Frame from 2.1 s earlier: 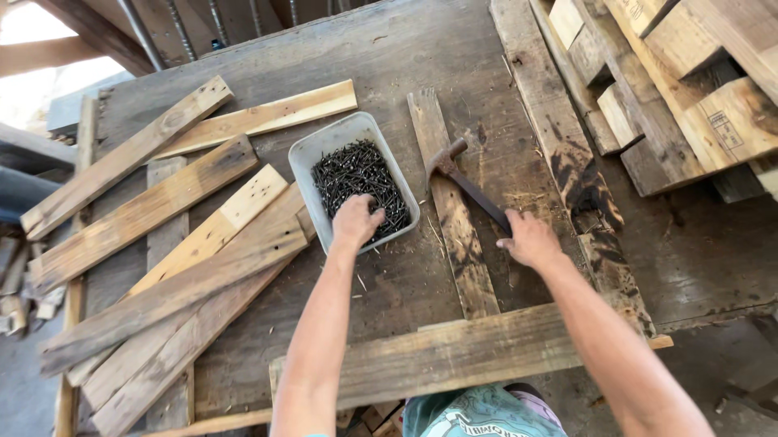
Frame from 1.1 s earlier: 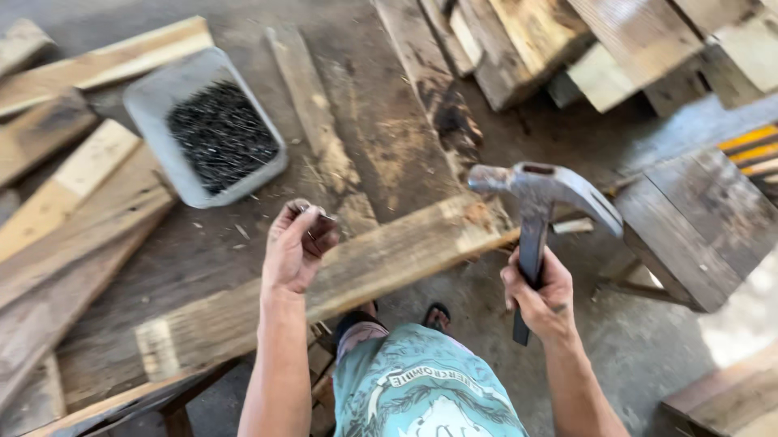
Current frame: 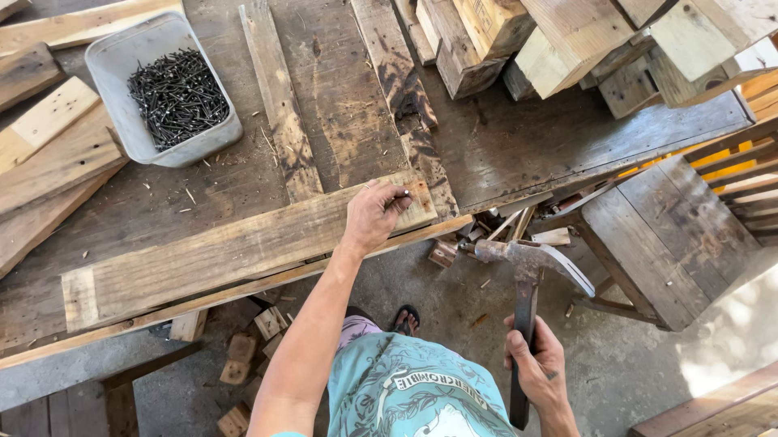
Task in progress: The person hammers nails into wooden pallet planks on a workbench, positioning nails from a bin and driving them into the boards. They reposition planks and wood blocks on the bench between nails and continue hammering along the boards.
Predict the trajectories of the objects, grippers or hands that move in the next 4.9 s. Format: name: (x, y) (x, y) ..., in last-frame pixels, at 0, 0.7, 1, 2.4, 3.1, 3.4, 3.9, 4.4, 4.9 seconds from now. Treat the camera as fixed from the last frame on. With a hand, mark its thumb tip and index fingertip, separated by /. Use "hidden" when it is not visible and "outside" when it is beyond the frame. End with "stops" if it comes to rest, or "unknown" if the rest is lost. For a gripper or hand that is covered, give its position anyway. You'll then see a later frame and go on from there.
claw hammer: (526, 291) (505, 216) (473, 224) (564, 261) (469, 230) (612, 270) (483, 225) (467, 200) (260, 192)
wide weathered plank with pale ends: (255, 249) (255, 249) (255, 249) (255, 249) (255, 249) (255, 249) (255, 249) (255, 249) (244, 233)
dark steel nail: (402, 194) (409, 205) (410, 207) (412, 207) (412, 207) hidden hidden hidden hidden
left hand: (411, 199)/(406, 193) (408, 212)/(408, 203) (407, 214)/(408, 207) (372, 188)/(366, 166) (373, 187)/(366, 163) (372, 184)/(365, 163) (371, 180)/(363, 160) (312, 224)/(301, 212) (174, 285)/(80, 306)
right hand: (513, 332)/(508, 324) (484, 257)/(507, 223) (473, 273)/(487, 236) (553, 267)/(580, 239) (476, 272)/(483, 260) (591, 261)/(614, 253) (464, 266)/(474, 262) (463, 244)/(469, 238) (266, 233)/(270, 206)

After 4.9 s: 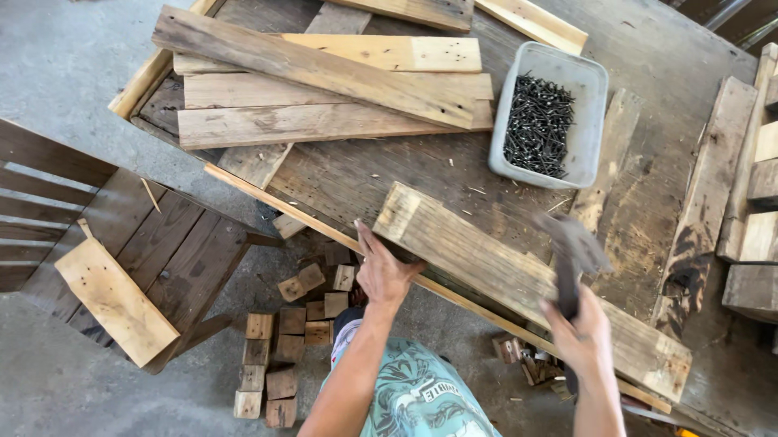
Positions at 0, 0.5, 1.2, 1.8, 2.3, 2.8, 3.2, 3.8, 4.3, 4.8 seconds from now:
claw hammer: (568, 273) (480, 216) (482, 217) (481, 217) (485, 215) (486, 218) (483, 223) (468, 223) (467, 221) (479, 225)
wide weathered plank with pale ends: (525, 289) (506, 280) (504, 280) (498, 278) (494, 284) (492, 278) (490, 273) (507, 285) (508, 284) (515, 291)
small wooden block: hidden (387, 210) (387, 219) (384, 218) (386, 220) (388, 221) (387, 221) (377, 228) stops
left hand: (423, 265)/(356, 222) (426, 258)/(364, 220) (417, 273)/(371, 232) (395, 266)/(370, 233) (375, 247)/(374, 234) (375, 247)/(376, 237) (373, 250)/(374, 238) (368, 249)/(367, 242) (369, 248)/(365, 243) (358, 265)/(354, 259)
right hand: (542, 304)/(560, 286) (469, 246)/(486, 236) (471, 249)/(486, 240) (473, 250)/(488, 241) (476, 250)/(492, 241) (475, 251)/(490, 242) (472, 252)/(489, 245) (460, 256)/(482, 251) (458, 254)/(480, 250) (469, 257)/(488, 248)

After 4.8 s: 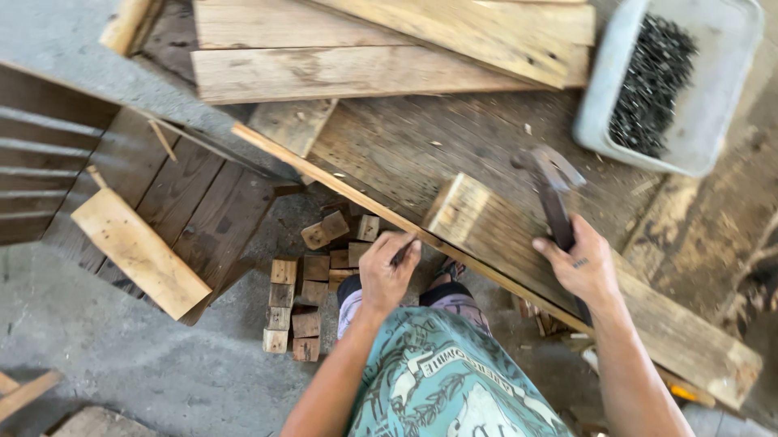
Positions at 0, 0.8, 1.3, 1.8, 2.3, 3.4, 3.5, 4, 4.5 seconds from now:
claw hammer: (553, 206) (549, 206) (533, 202) (540, 208) (539, 279) (538, 301) (546, 312) (668, 325) (701, 337)
left hand: (410, 247)/(405, 239) (382, 259)/(378, 237) (472, 234)/(476, 224) (463, 241)/(471, 234) (459, 237)/(472, 233) (483, 186)/(476, 186) (489, 188)/(482, 181) (494, 186)/(488, 179) (494, 188)/(489, 183)
right hand: (537, 242)/(559, 233) (533, 241)/(556, 235) (522, 242)/(545, 233) (532, 245)/(553, 233) (538, 323)/(563, 320) (518, 336)/(528, 328) (525, 345)/(536, 334) (589, 347)/(597, 339) (602, 357)/(606, 353)

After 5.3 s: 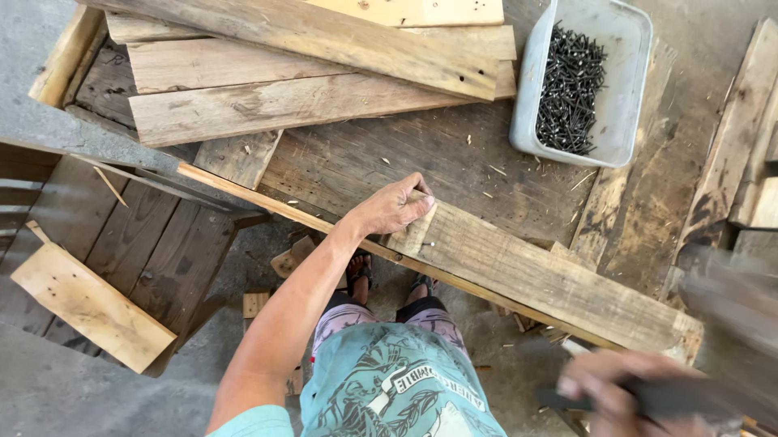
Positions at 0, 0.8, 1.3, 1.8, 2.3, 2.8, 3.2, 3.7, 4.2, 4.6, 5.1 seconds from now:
claw hammer: (693, 388) (492, 343) (438, 340) (459, 355) (529, 343) (567, 310) (609, 268) stops
wide weathered plank with pale ends: (541, 279) (545, 278) (541, 287) (542, 288) (543, 292) (516, 291) (499, 290) (536, 295) stops
left hand: (432, 204)/(426, 199) (438, 204)/(440, 195) (435, 209)/(437, 206) (433, 211)/(434, 208) (430, 209)/(426, 212) (411, 209)/(414, 213) (408, 205)/(412, 209) (417, 204)/(419, 208) (410, 202)/(417, 194) (381, 266)/(413, 188) (385, 261)/(415, 193)
right hand: (607, 372)/(629, 360) (503, 362)/(498, 336) (469, 352)/(469, 331) (472, 383)/(477, 355) (512, 378)/(517, 355) (551, 339)/(556, 338) (592, 290)/(609, 289) (589, 291)/(614, 288) (587, 291)/(610, 289) (587, 292)/(606, 293) (586, 287)/(605, 299)

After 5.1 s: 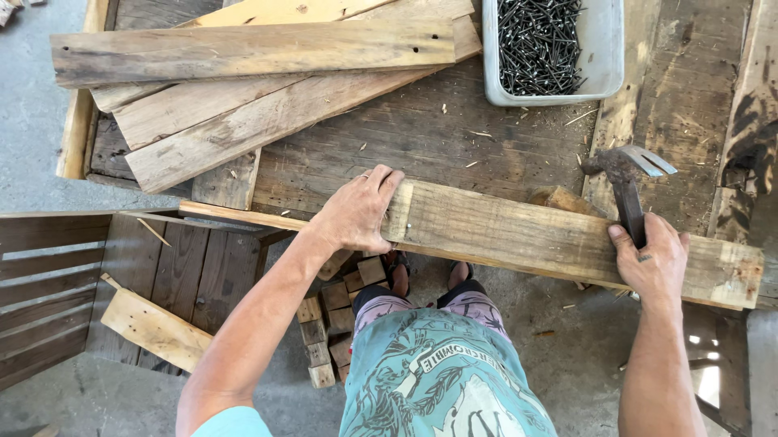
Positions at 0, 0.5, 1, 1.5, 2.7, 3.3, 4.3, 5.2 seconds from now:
claw hammer: (628, 202) (627, 200) (630, 199) (634, 197) (683, 234) (484, 312) (472, 311) (531, 320)
wide weathered plank with pale ends: (569, 244) (570, 242) (574, 241) (570, 242) (552, 232) stops
left hand: (383, 245)/(397, 173) (381, 245)/(397, 172) (382, 246)/(397, 172) (391, 260)/(375, 162) (392, 232)/(376, 223) (392, 229)/(381, 225) (395, 226)/(382, 224) (386, 219)/(385, 218)
right hand: (610, 227)/(636, 236) (610, 225)/(634, 237) (611, 225)/(635, 239) (621, 229)/(643, 237) (669, 266)/(668, 262) (493, 307)/(477, 316) (468, 295)/(458, 301) (550, 334)/(529, 341)

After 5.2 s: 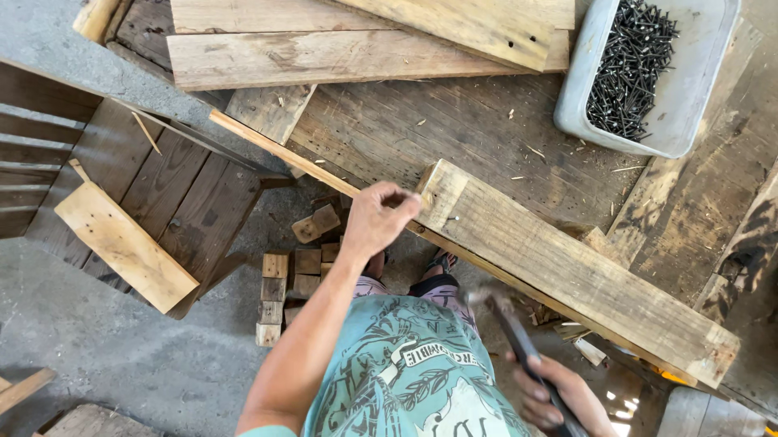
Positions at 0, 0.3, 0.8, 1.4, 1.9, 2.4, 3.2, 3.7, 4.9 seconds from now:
claw hammer: (520, 344) (501, 349) (600, 322) (628, 302) (557, 275) (588, 276) (516, 329) (493, 337) (502, 271)
wide weathered plank with pale ends: (571, 273) (574, 273) (572, 265) (565, 264) (573, 267) (558, 257) (572, 269) (579, 273) (580, 275)
small wooden block: (425, 181) (424, 172) (427, 169) (438, 166) (424, 173) (423, 182) stops
left hand: (421, 205)/(415, 203) (454, 186)/(440, 141) (453, 181)/(453, 166) (460, 180)/(460, 163) (438, 182)/(435, 144) (440, 225)/(418, 202) (433, 205)/(424, 196) (432, 202)/(422, 195) (411, 228)/(409, 207)
right hand: (535, 362)/(511, 362) (520, 404)/(506, 379) (532, 338)/(557, 323) (557, 325)/(590, 313) (528, 323)/(543, 308) (562, 314)/(579, 296) (523, 332)/(508, 333) (496, 320)/(482, 326) (493, 305)/(512, 290)

